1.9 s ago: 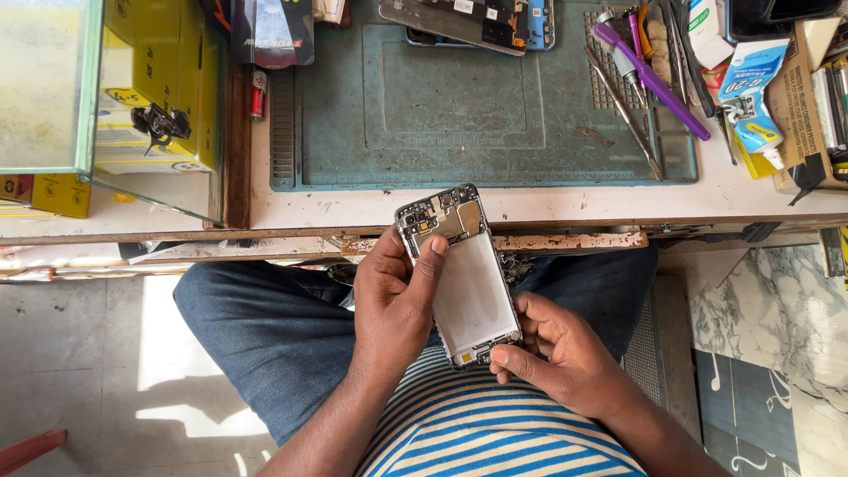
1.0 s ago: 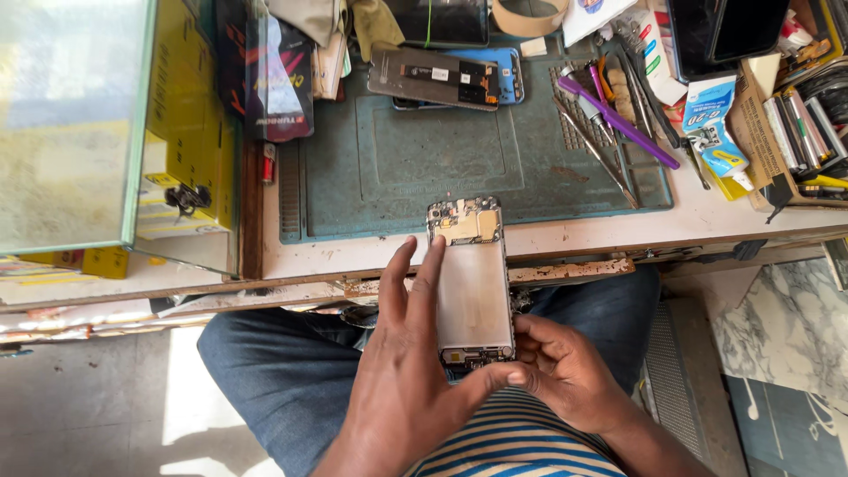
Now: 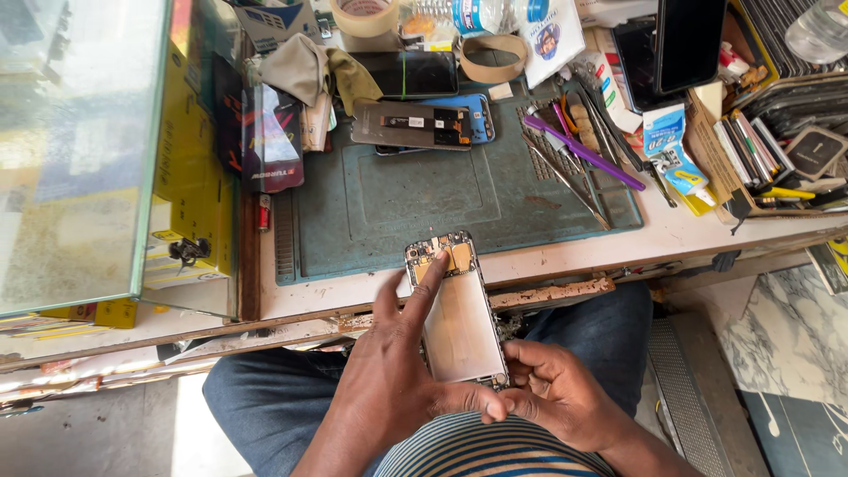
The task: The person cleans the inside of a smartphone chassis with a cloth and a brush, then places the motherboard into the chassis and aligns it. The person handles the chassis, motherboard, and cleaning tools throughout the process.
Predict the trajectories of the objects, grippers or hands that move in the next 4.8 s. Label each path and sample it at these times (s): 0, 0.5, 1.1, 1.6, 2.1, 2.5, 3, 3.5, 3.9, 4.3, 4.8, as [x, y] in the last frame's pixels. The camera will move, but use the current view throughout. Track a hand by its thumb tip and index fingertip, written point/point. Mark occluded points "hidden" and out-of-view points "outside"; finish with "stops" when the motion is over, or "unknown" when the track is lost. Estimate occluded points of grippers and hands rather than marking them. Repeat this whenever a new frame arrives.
smartphone chassis with motherboard: [458, 315] [454, 319] [485, 297] [547, 308] [520, 306] [510, 289] [495, 281] [434, 280] [393, 289] [382, 286] [364, 289]
left hand: [502, 421]/[435, 247] [493, 420]/[429, 255] [478, 398]/[485, 224] [499, 423]/[569, 245] [484, 416]/[536, 239] [491, 383]/[512, 203] [562, 352]/[491, 216] [452, 291]/[431, 210] [363, 284]/[424, 268] [344, 283]/[410, 259] [328, 283]/[392, 264]
right hand: [506, 395]/[478, 359] [499, 409]/[485, 380] [502, 386]/[494, 336] [528, 406]/[520, 326] [539, 362]/[519, 296] [522, 342]/[509, 286] [513, 347]/[492, 292] [492, 329]/[482, 322] [637, 47]/outside [640, 48]/[711, 5] [531, 78]/[556, 46]

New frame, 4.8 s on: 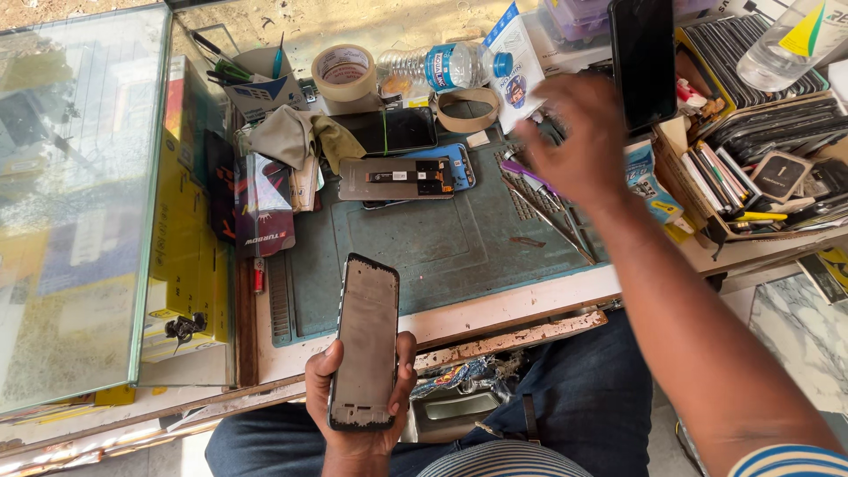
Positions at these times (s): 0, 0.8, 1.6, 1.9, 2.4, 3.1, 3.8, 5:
smartphone chassis with motherboard: [364, 342] [358, 333] [341, 300] [334, 270] [344, 264] stops
phone display panel with flex cable: [396, 179] [403, 174] [407, 173] [436, 195] [457, 238] stops
left hand: [329, 339]/[392, 314] [324, 330]/[383, 305] [309, 303]/[361, 271] [306, 271]/[348, 248] [332, 267]/[339, 214] [338, 264]/[335, 209] [339, 261]/[337, 209] [340, 270]/[334, 212]
right hand: [515, 125]/[536, 95] [425, 207]/[429, 156] [430, 215]/[432, 164] [464, 241]/[468, 187] [492, 285]/[491, 229] [513, 241]/[505, 236] [499, 265]/[501, 246] [497, 283]/[495, 238]

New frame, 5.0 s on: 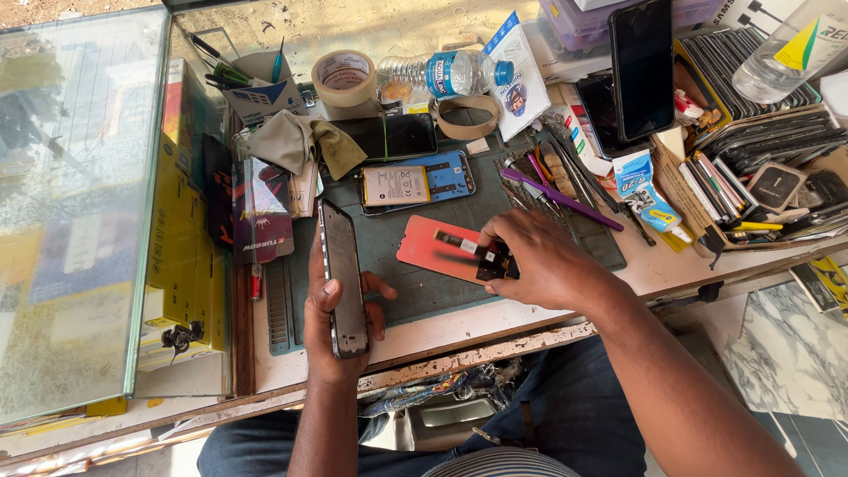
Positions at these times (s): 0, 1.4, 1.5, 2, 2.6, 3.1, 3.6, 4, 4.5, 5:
smartphone chassis with motherboard: [343, 278] [340, 282] [341, 281] [339, 282] [337, 279] [347, 279] [356, 282] [350, 283] [353, 280] [405, 287]
phone display panel with flex cable: [457, 252] [453, 227] [455, 223] [464, 211] [537, 197] [475, 268] [445, 332] [450, 352] [449, 354] [452, 336]
left hand: [337, 283]/[327, 223] [335, 283]/[321, 227] [335, 282]/[321, 227] [334, 283]/[320, 229] [316, 287]/[340, 241] [315, 286]/[363, 251] [334, 292]/[358, 238] [351, 305]/[327, 214] [373, 310]/[316, 197] [448, 303]/[378, 199]
right hand: [493, 292]/[490, 246] [479, 220]/[473, 205] [479, 225]/[473, 212] [487, 216]/[483, 208] [574, 201]/[536, 180] [500, 274]/[464, 224] [442, 350]/[434, 273] [455, 370]/[436, 291] [459, 376]/[433, 291] [474, 356]/[444, 274]

